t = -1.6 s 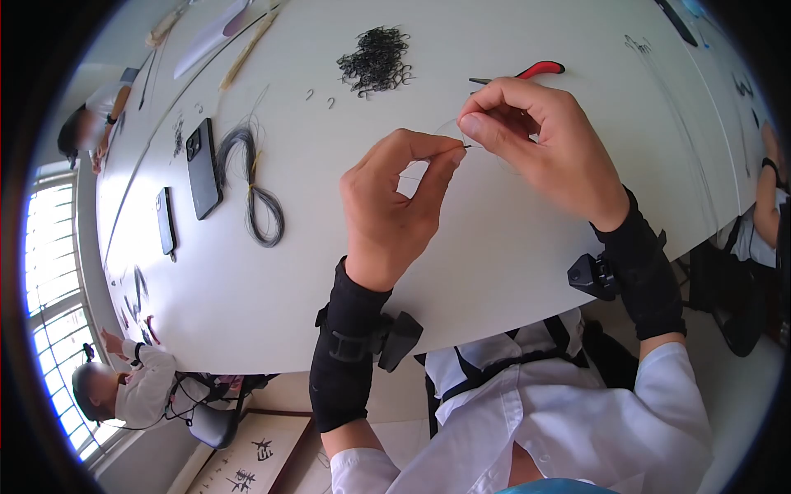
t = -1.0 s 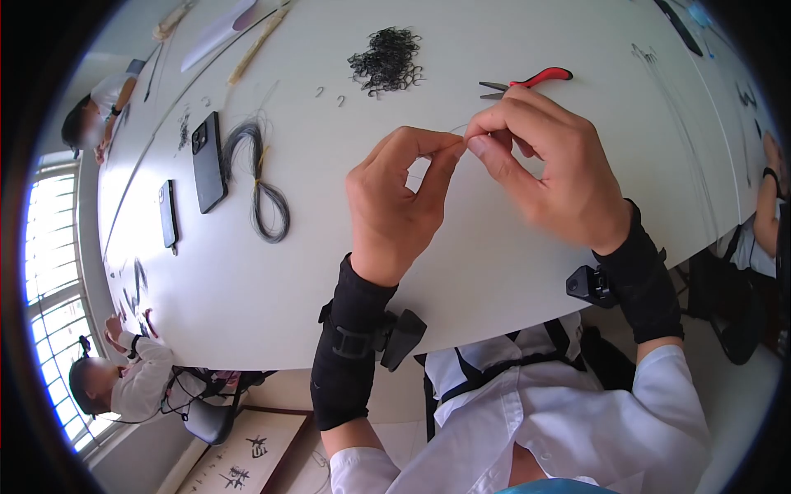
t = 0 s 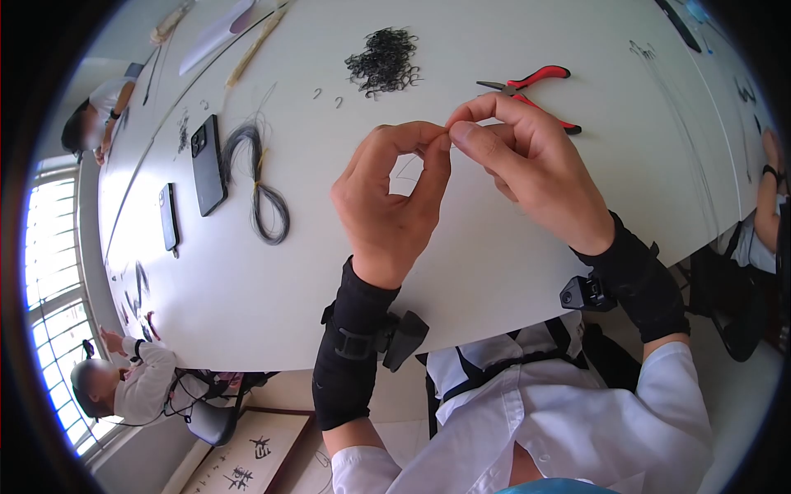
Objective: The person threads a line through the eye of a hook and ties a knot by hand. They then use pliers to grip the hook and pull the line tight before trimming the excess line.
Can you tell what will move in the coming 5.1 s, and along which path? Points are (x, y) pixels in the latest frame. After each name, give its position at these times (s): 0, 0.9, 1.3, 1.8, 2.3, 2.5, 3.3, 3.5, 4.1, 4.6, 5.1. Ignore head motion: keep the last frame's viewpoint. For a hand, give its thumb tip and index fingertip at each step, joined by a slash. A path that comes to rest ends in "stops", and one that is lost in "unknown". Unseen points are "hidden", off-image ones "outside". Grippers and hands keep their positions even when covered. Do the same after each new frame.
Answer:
small black fishing hook: (447, 132) (446, 130) (437, 124) (462, 140) (466, 145) (476, 148) (465, 147) (473, 148) (443, 156) hidden hidden
thin strand of fishing line: (410, 165) (450, 131) (442, 143) (460, 136) (462, 139) (467, 135) (460, 141) (470, 143) (461, 151) (491, 155) (477, 169)
left hand: (439, 142)/(430, 137) (440, 139)/(432, 140) (428, 136)/(421, 133) (449, 151)/(442, 144) (451, 152)/(447, 146) (456, 158)/(451, 151) (451, 157)/(445, 155) (457, 158)/(452, 152) (435, 163)/(432, 151) (437, 150)/(436, 165) (411, 146)/(414, 164)
right hand: (458, 136)/(454, 146) (457, 134)/(453, 146) (458, 150)/(465, 143) (467, 134)/(469, 136) (475, 137)/(481, 134) (473, 126)/(472, 129) (466, 137)/(470, 139) (470, 139)/(465, 146) (507, 192)/(511, 147) (606, 212)/(604, 204) (601, 215)/(600, 208)

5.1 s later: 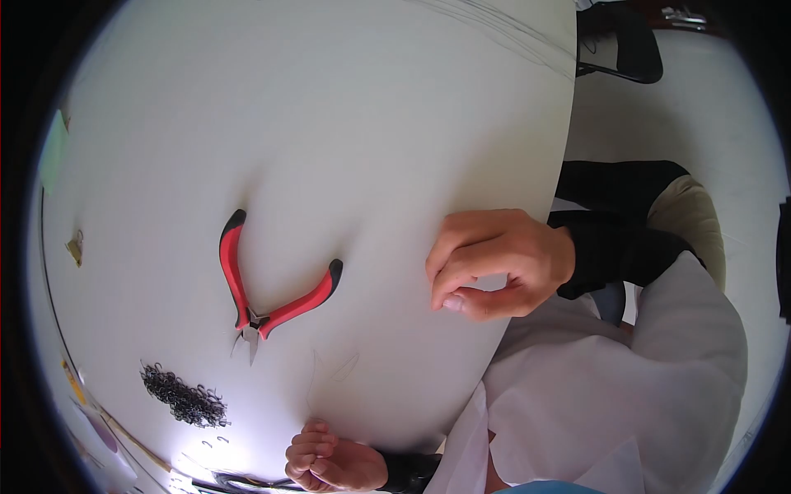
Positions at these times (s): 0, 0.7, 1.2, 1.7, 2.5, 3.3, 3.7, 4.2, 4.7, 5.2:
small black fishing hook: hidden hidden hidden hidden hidden hidden (322, 452) (326, 439) (331, 437) (333, 444)
thin strand of fishing line: (324, 368) (314, 371) (296, 381) (294, 374) (305, 382) (306, 405) (318, 445) (309, 441) (312, 445) (318, 427)
left hand: (304, 460)/(317, 454) (308, 461)/(317, 456) (308, 467)/(327, 461) (309, 464)/(326, 456) (315, 466)/(326, 455) (315, 454)/(319, 447) (324, 459)/(318, 450) (328, 443)/(319, 445) (336, 442)/(325, 441) (333, 451)/(332, 446)
right hand: (453, 299)/(446, 306) (457, 295)/(453, 305) (564, 264)/(556, 275) (544, 244)/(541, 244) (546, 287)/(542, 273) (532, 382)/(523, 358) (346, 469)/(321, 460) (340, 462)/(344, 446) (341, 469)/(341, 452) (360, 380)/(367, 358)

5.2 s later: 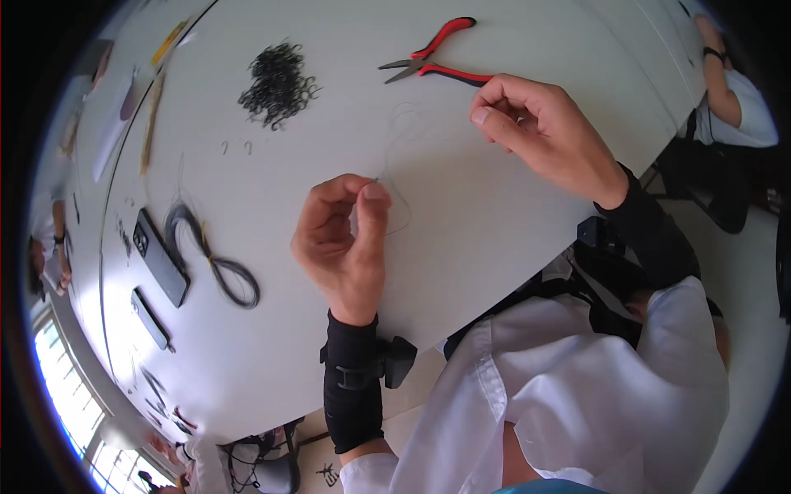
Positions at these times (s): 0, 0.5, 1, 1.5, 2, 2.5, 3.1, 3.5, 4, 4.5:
small black fishing hook: (376, 180) hidden hidden hidden hidden hidden (349, 134) (376, 141) (373, 140) (351, 143)
thin strand of fishing line: (394, 142) (398, 123) (405, 126) (415, 128) (419, 126) (412, 119) (377, 133) (379, 137) (392, 113) (385, 123)
left hand: (368, 186)/(369, 186) (352, 177)/(364, 179) (359, 180)/(369, 186) (366, 178)/(373, 186) (372, 180)/(376, 179) (375, 180)/(380, 183) (347, 143)/(345, 143) (371, 153)/(363, 148) (367, 149)/(364, 149) (345, 151)/(357, 149)
right hand: (478, 118)/(485, 125) (541, 128)/(536, 127) (546, 130)/(539, 134) (581, 131)/(569, 133) (559, 130)/(551, 136) (553, 119)/(546, 127) (397, 98)/(395, 106) (387, 137)/(389, 141) (411, 86)/(402, 65) (437, 64)/(428, 33)

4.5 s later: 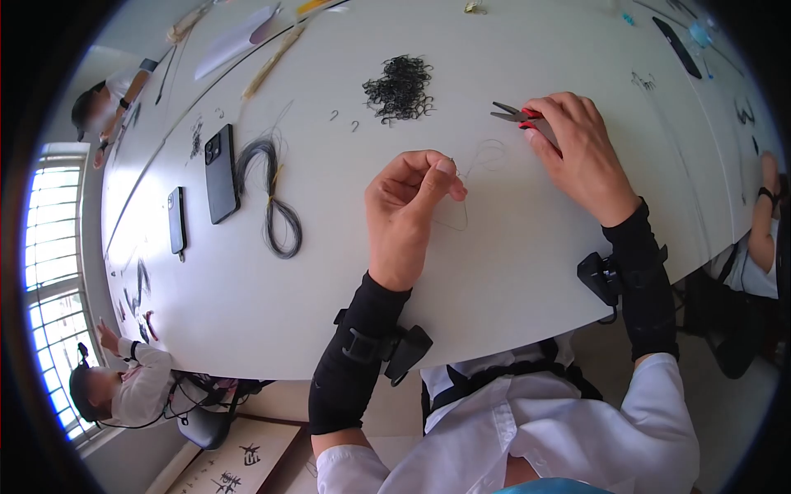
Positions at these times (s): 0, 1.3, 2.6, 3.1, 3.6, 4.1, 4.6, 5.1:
red-handled pliers: (528, 120) (477, 181) (487, 168) (677, 110) (639, 127) (484, 179) (483, 171) (484, 167)
small black fishing hook: (450, 161) (436, 155) (438, 156) (421, 150) (422, 146) (436, 154) stops
thin strand of fishing line: (482, 158) (473, 153) (472, 153) (536, 99) (493, 136) (501, 129) (508, 128) (510, 130)
left hand: (443, 164)/(452, 168) (429, 159)/(432, 163) (431, 156)/(441, 162) (413, 151)/(424, 156) (420, 152)/(417, 150) (428, 159)/(425, 156) stops
right hand: (534, 132)/(536, 105) (478, 189)/(486, 204) (486, 177)/(494, 196) (680, 100)/(661, 111) (648, 127)/(624, 140) (492, 178)/(470, 203) (485, 173)/(475, 203) (488, 167)/(478, 197)

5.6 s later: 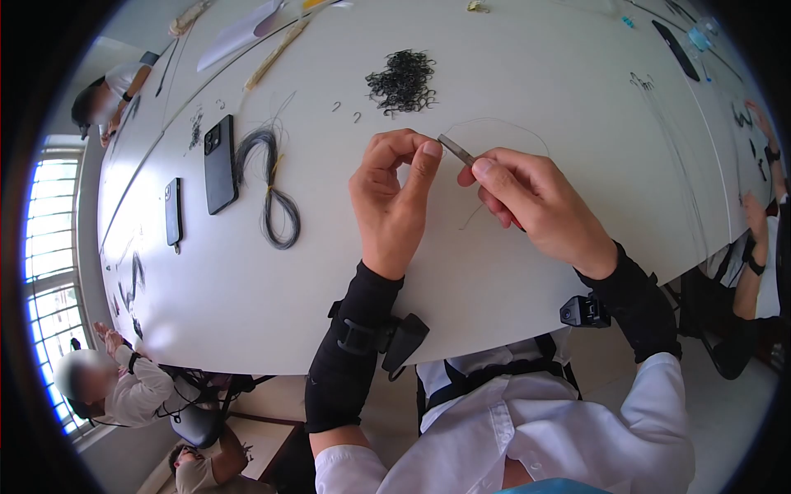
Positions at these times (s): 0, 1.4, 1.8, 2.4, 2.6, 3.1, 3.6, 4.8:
red-handled pliers: (475, 165) (589, 142) (482, 122) (490, 118) (494, 141) (475, 158) (481, 138) (488, 146)
small black fishing hook: (438, 140) (425, 134) (460, 151) (459, 156) (441, 144) (437, 142) (434, 140) (485, 180)
thin strand of fishing line: (514, 123) (534, 98) (532, 92) (526, 90) stops
left hand: (431, 145)/(429, 144) (417, 136)/(435, 143) (443, 152)/(460, 161) (452, 158)/(459, 163) (436, 147)/(440, 148) (432, 147)/(436, 148) (418, 142)/(429, 141) (465, 182)/(471, 172)
right hand: (477, 165)/(471, 191) (590, 148)/(590, 157) (479, 152)/(472, 134) (483, 139)/(479, 129) (497, 142)/(492, 166) (477, 157)/(489, 190) (476, 155)/(470, 162) (495, 161)/(480, 171)

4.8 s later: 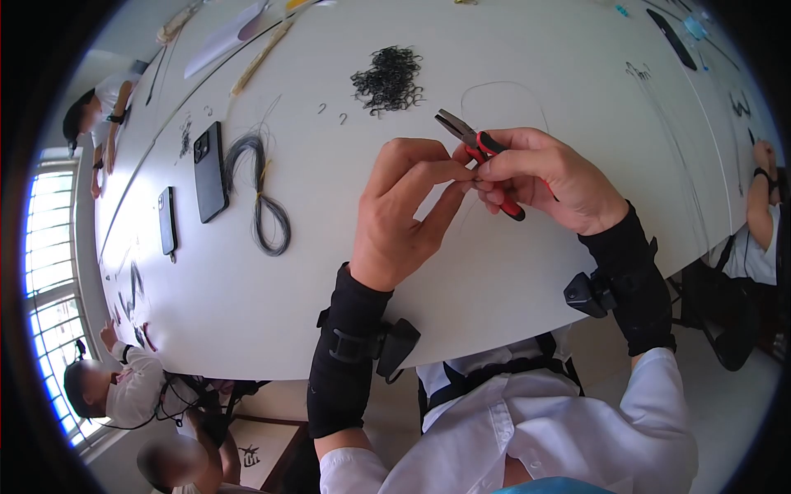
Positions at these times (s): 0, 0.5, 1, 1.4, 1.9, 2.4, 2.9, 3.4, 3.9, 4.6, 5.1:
red-handled pliers: (477, 144) (459, 157) (455, 163) (459, 160) (454, 167) (455, 166) (474, 127) (483, 117) stops
small black fishing hook: (475, 180) (416, 141) (417, 143) (416, 144) (418, 145) (416, 148) (460, 162) (461, 158) (457, 160) stops
thin strand of fishing line: (514, 83) (493, 84) (492, 84) (492, 82) (491, 83) (490, 82) (497, 82) (504, 81) stops
left hand: (455, 182)/(460, 172) (411, 156)/(403, 149) (413, 155)/(403, 149) (413, 155)/(403, 151) (414, 156)/(405, 151) (412, 158)/(403, 153) (441, 169)/(446, 152) (449, 162)/(450, 159) (444, 160)/(449, 162) unknown
right hand: (484, 160)/(470, 170) (462, 168)/(470, 170) (457, 172)/(476, 179) (459, 167)/(476, 175) (457, 174)/(476, 181) (455, 174)/(473, 184) (473, 148)/(457, 149) (470, 149)/(464, 135) (467, 154)/(466, 132) stops

